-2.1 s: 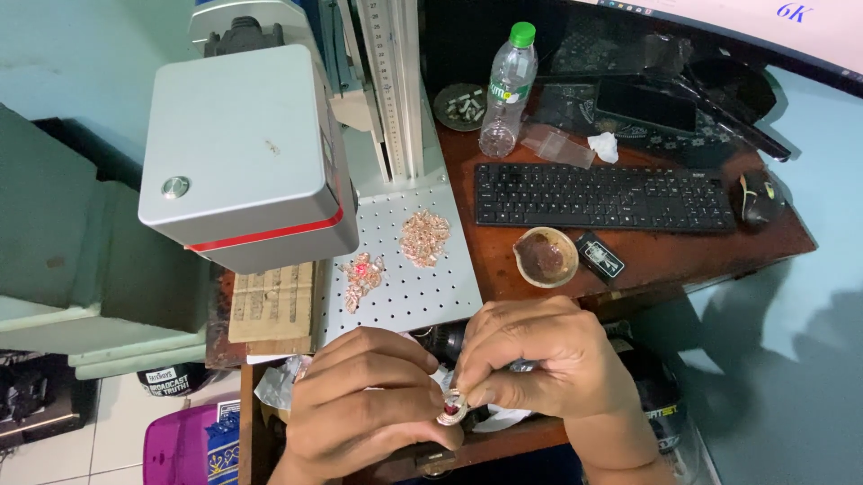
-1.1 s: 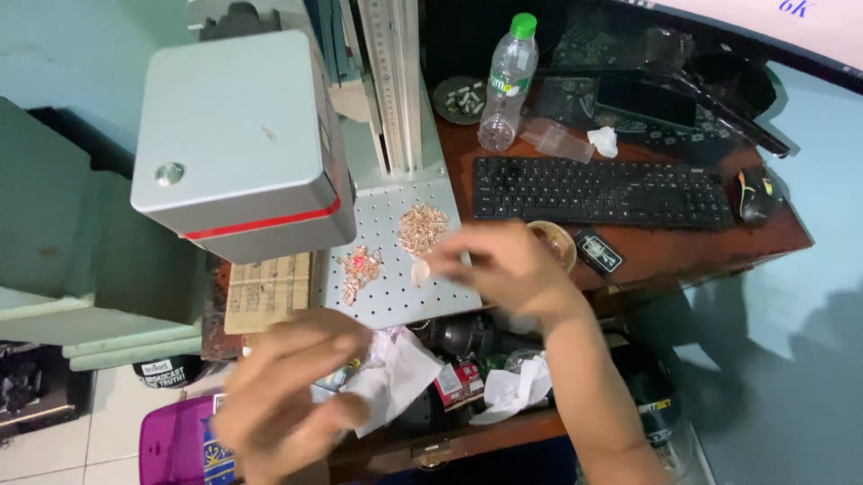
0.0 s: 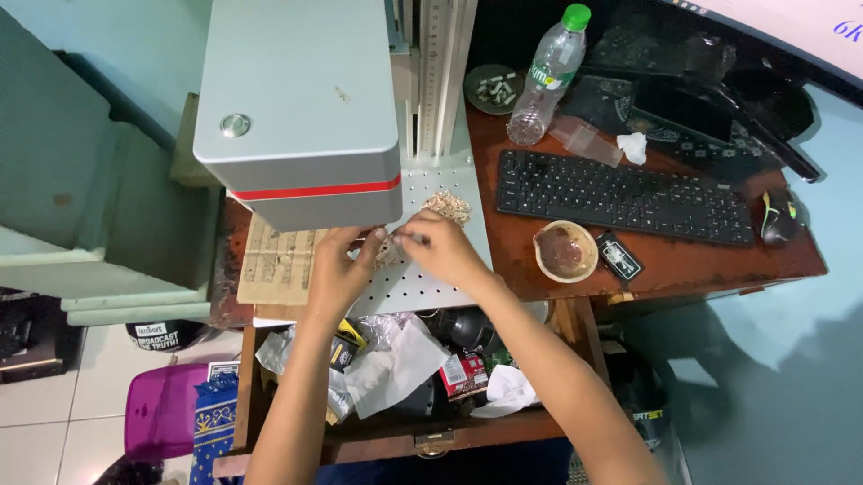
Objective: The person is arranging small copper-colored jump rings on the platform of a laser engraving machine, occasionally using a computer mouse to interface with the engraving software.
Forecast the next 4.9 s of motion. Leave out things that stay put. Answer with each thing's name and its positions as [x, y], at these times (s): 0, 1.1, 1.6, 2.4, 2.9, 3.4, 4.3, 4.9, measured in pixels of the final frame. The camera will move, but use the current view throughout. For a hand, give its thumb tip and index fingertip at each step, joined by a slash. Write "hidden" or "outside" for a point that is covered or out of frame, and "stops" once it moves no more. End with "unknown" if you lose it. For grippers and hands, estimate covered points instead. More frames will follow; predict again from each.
left hand: [380, 235]/[382, 222] [381, 243]/[380, 228] [359, 230]/[362, 220] [390, 238]/[387, 231] [389, 242]/[391, 248] [389, 245]/[391, 252] [347, 228]/[357, 239] [392, 242]/[384, 235]
right hand: [401, 241]/[398, 239] [416, 236]/[416, 233] [408, 245]/[408, 240] [406, 248]/[399, 239] [409, 247]/[397, 233] [409, 242]/[402, 240] [398, 268]/[397, 257] [409, 226]/[400, 224]

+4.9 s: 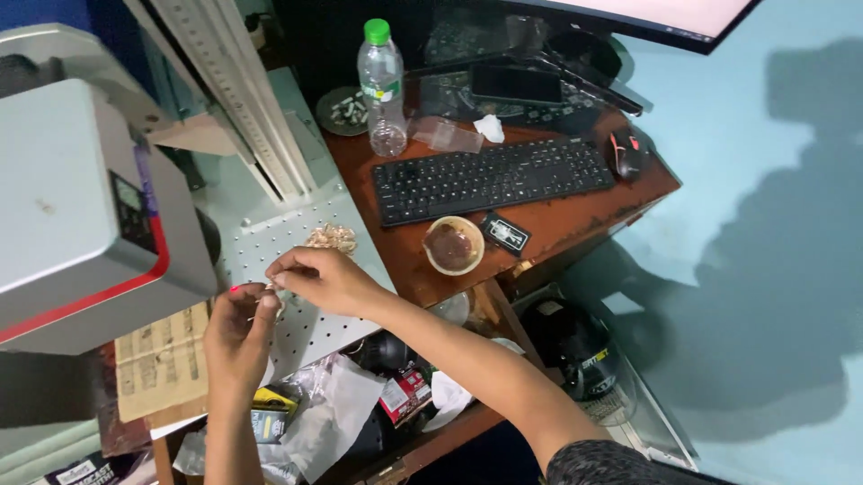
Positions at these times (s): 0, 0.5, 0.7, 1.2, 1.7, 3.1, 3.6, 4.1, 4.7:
small copper ring: [271, 288] [272, 292] [257, 292] [257, 301] [263, 303] hidden hidden hidden hidden
left hand: [270, 300]/[261, 295] [274, 305]/[264, 287] [252, 302]/[251, 296] [254, 301]/[257, 308] [251, 300]/[257, 313] [207, 302]/[230, 304] [211, 300]/[234, 303] [212, 299]/[235, 304] [260, 301]/[260, 281]
right hand: [279, 279]/[271, 279] [269, 286]/[269, 287] [264, 301]/[255, 284] [266, 300]/[259, 293] [275, 298]/[264, 291] [290, 314]/[290, 306] [286, 320]/[286, 307] [282, 312]/[284, 308] [271, 293]/[279, 299]

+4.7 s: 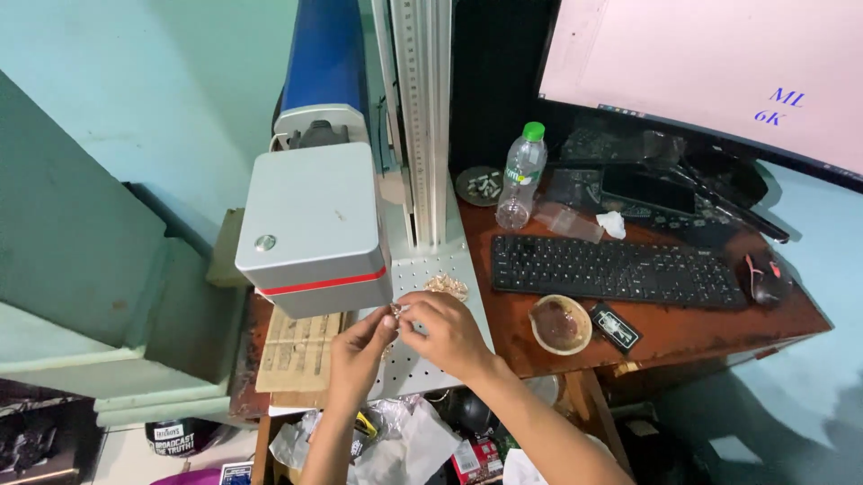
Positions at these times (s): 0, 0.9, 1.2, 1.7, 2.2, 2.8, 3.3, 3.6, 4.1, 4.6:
small copper ring: [396, 311] [401, 340] [404, 337] [407, 324] hidden hidden hidden hidden hidden hidden
left hand: [390, 322]/[390, 307] [406, 345]/[406, 337] [404, 343]/[405, 331] [382, 325]/[390, 326] [344, 312]/[359, 317] [344, 311]/[361, 321] [379, 316]/[389, 314] [395, 330]/[395, 318] [397, 323]/[390, 312] [397, 327]/[395, 318]
right hand: [403, 318]/[409, 324] [406, 334]/[403, 338] [409, 329]/[407, 331] [419, 319]/[418, 318] [445, 304]/[438, 295] [375, 372]/[375, 373] [390, 341]/[384, 334] [405, 324]/[404, 316] [401, 334]/[400, 319] [402, 321]/[398, 319]

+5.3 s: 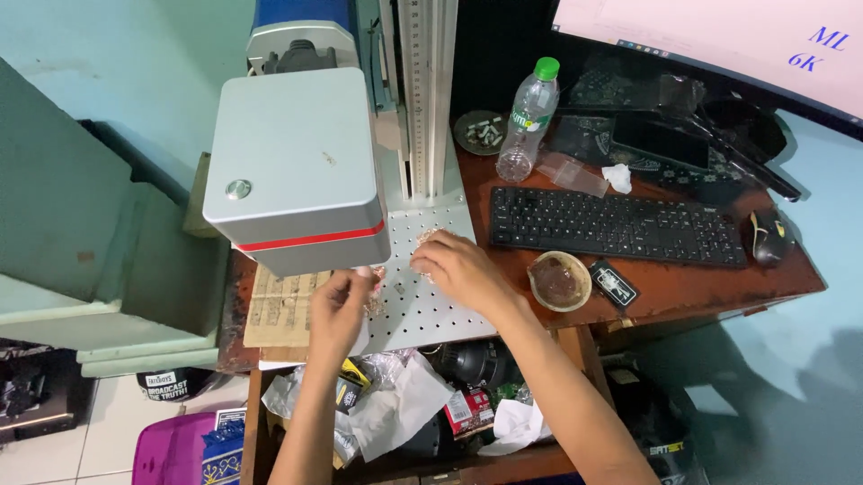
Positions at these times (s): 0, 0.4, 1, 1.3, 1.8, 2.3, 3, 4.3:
left hand: [369, 271]/[377, 285] [337, 265]/[358, 280] [339, 267]/[357, 282] [359, 266]/[374, 281] [381, 278]/[384, 277] [396, 284]/[395, 274] [374, 273]/[377, 283] [334, 265]/[345, 275]
right hand: [416, 264]/[414, 265] [431, 264]/[424, 263] [384, 316]/[382, 316] [398, 299]/[386, 299] [399, 285]/[386, 281] [401, 271]/[394, 265] [398, 277]/[392, 276] [384, 304]/[380, 305]

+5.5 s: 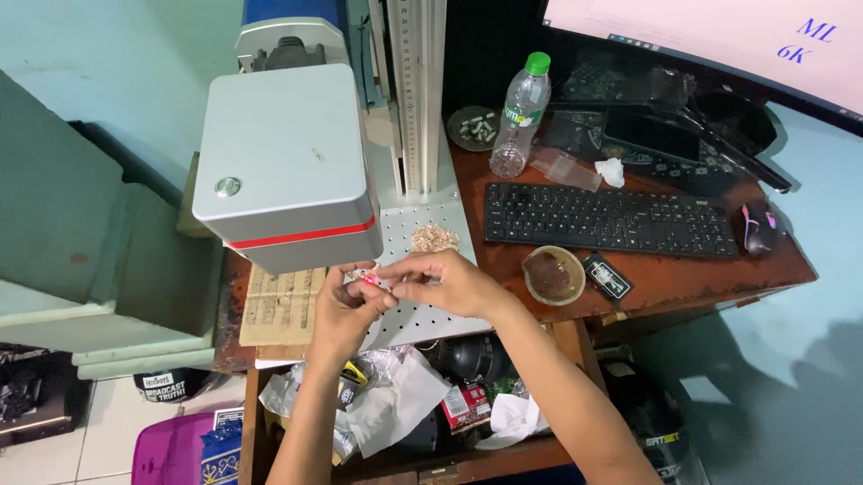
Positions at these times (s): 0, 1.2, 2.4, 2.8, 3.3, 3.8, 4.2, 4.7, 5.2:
small copper ring: [369, 278] [407, 288] hidden hidden hidden hidden hidden hidden hidden
small copper ring: hidden hidden hidden [377, 278] [386, 277] [392, 285] [400, 290] [413, 256] hidden
left hand: [401, 301]/[374, 265] [413, 304]/[392, 282] [346, 261]/[345, 262] [353, 266]/[356, 266] [380, 284]/[384, 286] [388, 291]/[391, 298] [394, 296]/[399, 303] [367, 275]/[375, 279] [341, 265]/[350, 278]
right hand: [394, 289]/[381, 279] [407, 272]/[411, 279] [396, 289]/[391, 293] [389, 281]/[381, 281] [394, 270]/[390, 272] [396, 279]/[391, 276] [395, 269]/[393, 283] [422, 250]/[424, 244] [373, 318]/[379, 311]

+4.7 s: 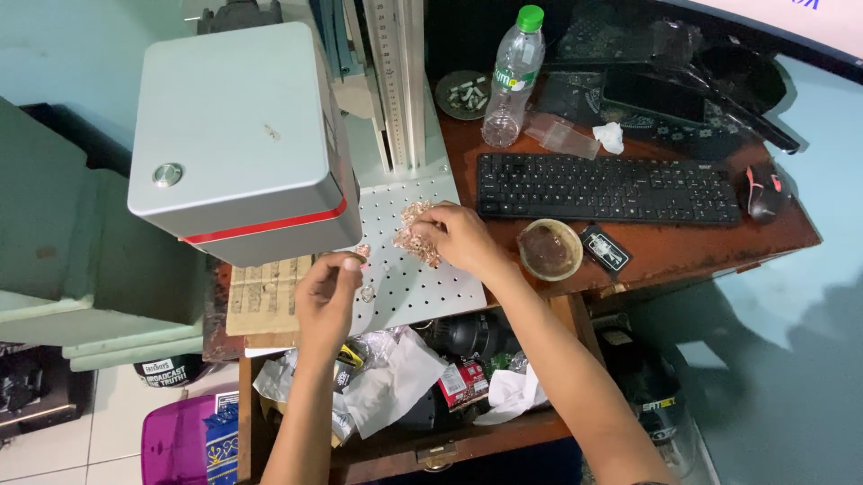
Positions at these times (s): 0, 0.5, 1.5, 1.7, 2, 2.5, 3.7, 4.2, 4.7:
small copper ring: hidden hidden [377, 267] [381, 271] [392, 271] [395, 273] hidden hidden hidden
small copper ring: hidden hidden hidden hidden hidden hidden [346, 297] [360, 275] [374, 251]
left hand: [354, 260]/[363, 264] [326, 251]/[337, 264] [375, 262]/[378, 270] [381, 267]/[383, 275] [394, 283]/[396, 278] [397, 287]/[398, 282] [316, 249]/[328, 254] [318, 248]/[330, 251] [381, 263]/[374, 245]
right hand: [412, 230]/[415, 224] [364, 303]/[371, 295] [383, 274]/[381, 260] [387, 274]/[377, 261] [398, 272]/[394, 261] [398, 259]/[396, 262] [380, 271]/[375, 271] [360, 295]/[359, 288] [383, 253]/[377, 261]

